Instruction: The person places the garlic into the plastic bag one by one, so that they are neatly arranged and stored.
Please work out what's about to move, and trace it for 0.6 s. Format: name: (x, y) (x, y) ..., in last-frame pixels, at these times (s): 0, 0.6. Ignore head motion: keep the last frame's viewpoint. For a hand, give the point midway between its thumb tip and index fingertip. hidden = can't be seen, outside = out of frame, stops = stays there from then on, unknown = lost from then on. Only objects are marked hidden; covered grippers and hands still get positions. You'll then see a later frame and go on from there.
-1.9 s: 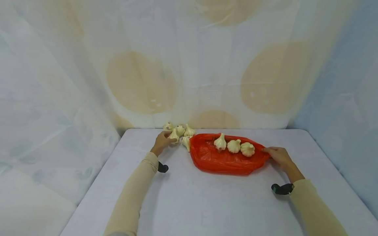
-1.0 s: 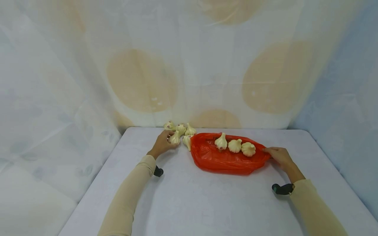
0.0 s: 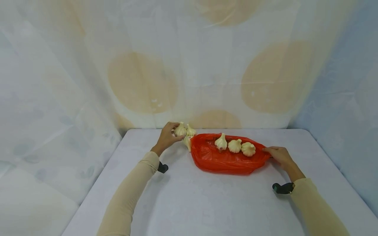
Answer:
white garlic bulb: (180, 130) (197, 130)
left hand: (183, 131) (200, 130)

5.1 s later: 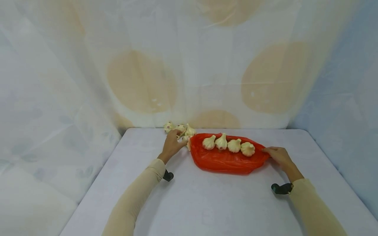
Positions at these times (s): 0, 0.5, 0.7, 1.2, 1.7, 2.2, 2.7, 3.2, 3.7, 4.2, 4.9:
left hand: (185, 137) (188, 149) (189, 150) (188, 151) (181, 142) (185, 142) (186, 147) (184, 144) (185, 142) (187, 138) (194, 139)

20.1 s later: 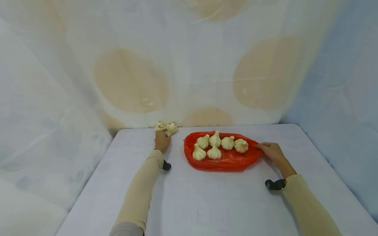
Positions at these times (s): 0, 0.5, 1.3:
left hand: (170, 137) (171, 137) (172, 128)

